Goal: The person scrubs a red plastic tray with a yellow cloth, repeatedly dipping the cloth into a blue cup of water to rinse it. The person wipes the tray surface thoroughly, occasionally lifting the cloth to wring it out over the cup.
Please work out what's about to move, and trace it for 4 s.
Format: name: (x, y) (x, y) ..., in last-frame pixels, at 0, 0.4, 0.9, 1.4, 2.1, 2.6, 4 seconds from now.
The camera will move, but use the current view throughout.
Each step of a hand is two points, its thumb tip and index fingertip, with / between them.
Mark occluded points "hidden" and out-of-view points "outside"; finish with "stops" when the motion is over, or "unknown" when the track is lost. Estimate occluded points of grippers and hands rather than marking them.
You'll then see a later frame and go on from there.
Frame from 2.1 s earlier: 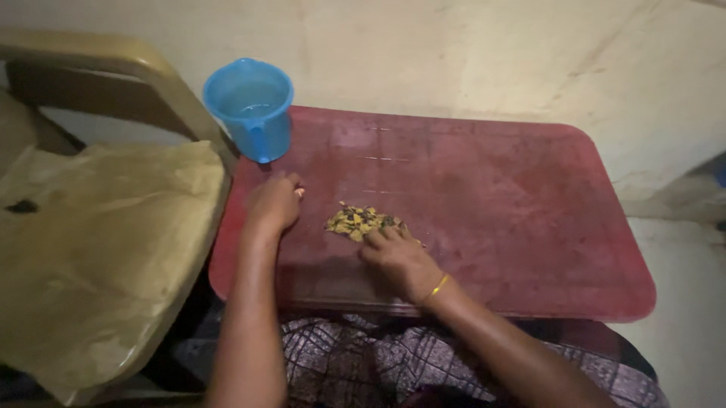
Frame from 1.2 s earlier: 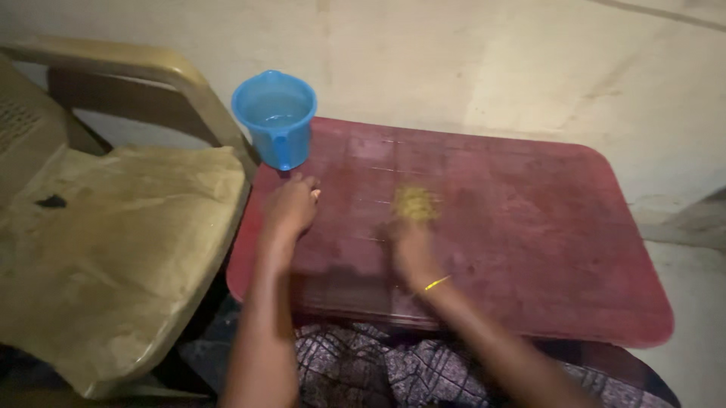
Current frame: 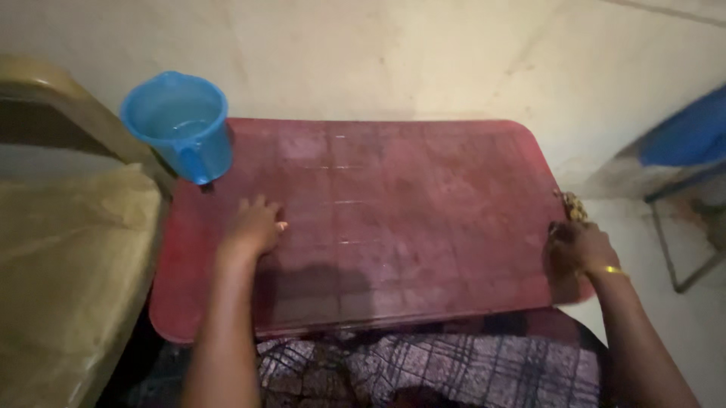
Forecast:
yellow and black patterned cloth: (574, 211) (460, 257) (399, 220) (464, 201) (212, 250) (448, 282) (506, 238)
left hand: (285, 227)/(279, 207) (282, 229)/(277, 206) (274, 215)/(266, 196) (443, 230)/(442, 205) (217, 265)/(191, 249) (454, 279)/(445, 282) (506, 258)/(508, 240)
right hand: (551, 239)/(556, 229) (430, 299)/(425, 289) (435, 201)/(428, 185) (498, 174)/(498, 166) (508, 183)/(507, 180) (509, 189)/(508, 189) (503, 196)/(502, 195)

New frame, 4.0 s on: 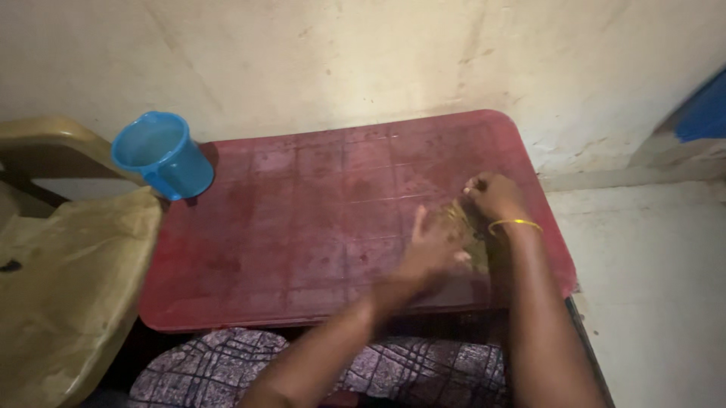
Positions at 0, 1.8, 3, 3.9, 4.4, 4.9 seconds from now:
yellow and black patterned cloth: (467, 236) (386, 208) (394, 239) (400, 177) (286, 140) (511, 119)
left hand: (466, 257)/(470, 237) (348, 219)/(339, 197) (297, 252)/(285, 221) (299, 232)/(288, 211) (280, 227)/(258, 207) (279, 243)/(262, 216)
right hand: (469, 191)/(472, 189) (479, 162)/(481, 158) (365, 261)/(379, 259) (359, 188)/(370, 184) (275, 160)/(270, 155) (495, 134)/(499, 124)

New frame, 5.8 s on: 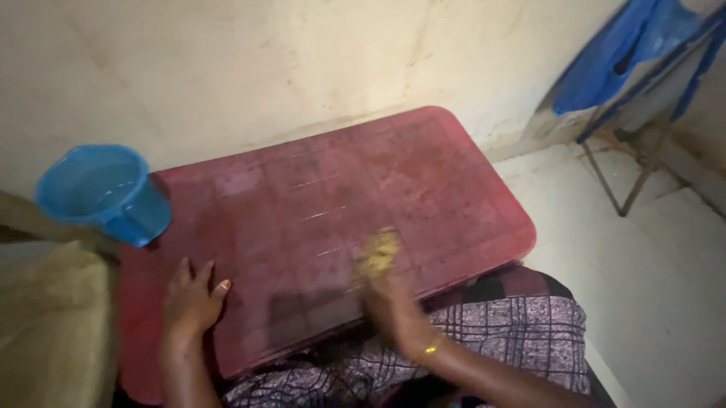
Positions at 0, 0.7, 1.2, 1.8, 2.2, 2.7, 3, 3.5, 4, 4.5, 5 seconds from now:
yellow and black patterned cloth: (378, 255) (425, 194) (354, 175) (188, 342) (419, 223) (476, 238) (304, 330) (214, 289) (212, 278) stops
left hand: (226, 283)/(207, 261) (208, 299)/(193, 279) (204, 279)/(189, 263) (125, 287)/(109, 274) (159, 278)/(145, 265) (176, 280)/(166, 266) (162, 281)/(152, 267) (102, 297)/(96, 288) (225, 298)/(223, 271) (219, 295)/(223, 267) (213, 293)/(219, 267)
right hand: (373, 303)/(361, 288) (444, 154)/(453, 143) (347, 188)/(354, 181) (188, 401)/(158, 376) (419, 235)/(399, 214) (438, 246)/(437, 240) (258, 349)/(258, 340) (232, 231)/(235, 211) (258, 252)/(254, 219) stops

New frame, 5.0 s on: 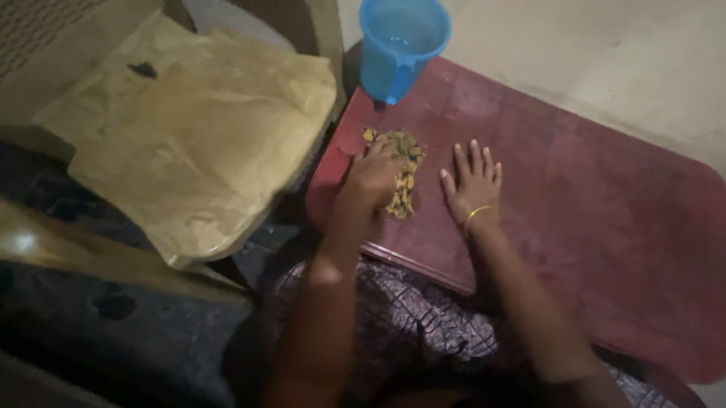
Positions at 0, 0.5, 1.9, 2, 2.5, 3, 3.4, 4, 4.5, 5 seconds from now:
yellow and black patterned cloth: (398, 169) (394, 170) (403, 157) (403, 157) (398, 156) (465, 73) (389, 48) (428, 129) (543, 195) (528, 186)
blue plastic cup with handle: (400, 43) (400, 43) (400, 43) (400, 43) (400, 43) (400, 43) (400, 43) (440, 116) (568, 189) (569, 198)
left hand: (392, 178)/(409, 161) (401, 191)/(408, 171) (353, 127)/(355, 110) (346, 128)/(346, 112) (367, 132)/(365, 113) (357, 128)/(350, 111) (357, 127)/(349, 112) (360, 125)/(355, 112) (367, 122)/(367, 113) (367, 126)/(374, 116)
right hand: (443, 171)/(459, 142) (441, 173)/(456, 146) (441, 178)/(457, 150) (441, 177)/(458, 150) (408, 181)/(413, 147) (476, 78)/(478, 75) (428, 25)/outside (479, 104)/(477, 84) (611, 179)/(602, 159) (504, 221)/(493, 205)

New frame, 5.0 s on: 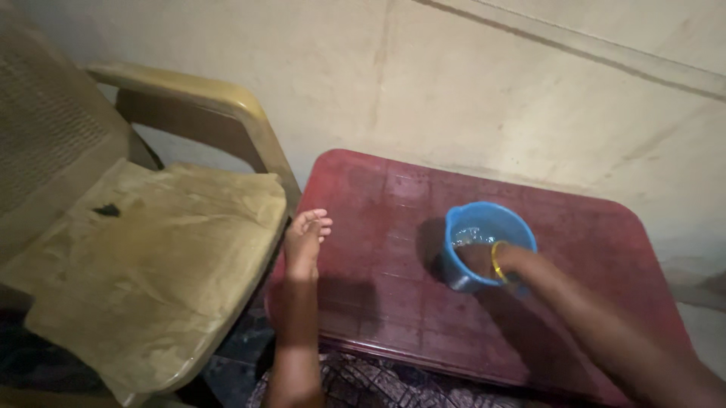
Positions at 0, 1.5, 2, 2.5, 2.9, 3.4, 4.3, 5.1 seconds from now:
yellow and black patterned cloth: (471, 245) (472, 223) (470, 227) (459, 213) (465, 217) (448, 217) (461, 219) (458, 228)
left hand: (319, 222)/(324, 212) (474, 241)/(455, 195) (472, 235)/(481, 171) (473, 211)/(464, 192) (490, 208)/(482, 199) (459, 219)/(449, 214) (481, 214)/(470, 212) (464, 218)/(453, 220)
right hand: (459, 281)/(447, 268) (500, 233)/(499, 214) (490, 251)/(493, 229) (482, 247)/(486, 226) (489, 220)/(458, 212) (484, 243)/(485, 218) (485, 213)/(468, 221) (484, 217)/(476, 230)

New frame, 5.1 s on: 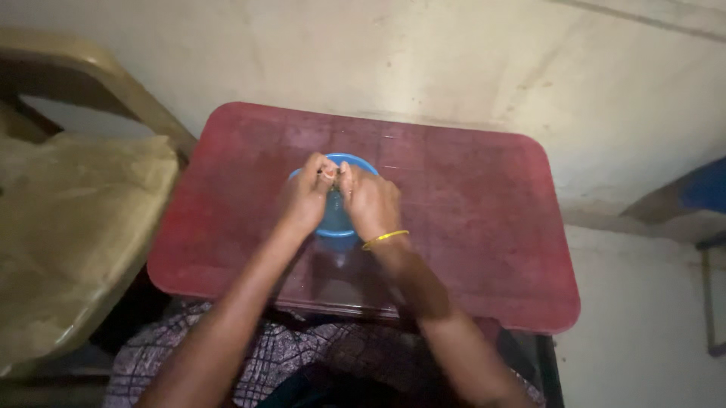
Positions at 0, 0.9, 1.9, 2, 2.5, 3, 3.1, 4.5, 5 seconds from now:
yellow and black patterned cloth: (336, 180) (350, 181) (350, 181) (350, 182) (430, 203) (427, 204) (426, 200) (368, 217) (368, 212)
blue plastic cup with handle: (336, 198) (336, 198) (336, 198) (336, 198) (341, 210) (257, 179) (186, 164) outside outside
left hand: (333, 169)/(329, 172) (338, 169)/(343, 159) (348, 162)/(348, 168) (351, 159)/(353, 164) (300, 195)/(300, 207) (221, 190)/(225, 188) (154, 184)/(160, 178) (367, 212)/(367, 203) (346, 210)/(356, 206)
right hand: (343, 167)/(347, 181) (359, 166)/(356, 174) (346, 176)/(356, 195) (351, 171)/(356, 188) (442, 195)/(446, 188) (422, 204)/(429, 200) (426, 204)/(433, 200) (380, 235)/(389, 226) (393, 227)/(395, 211)

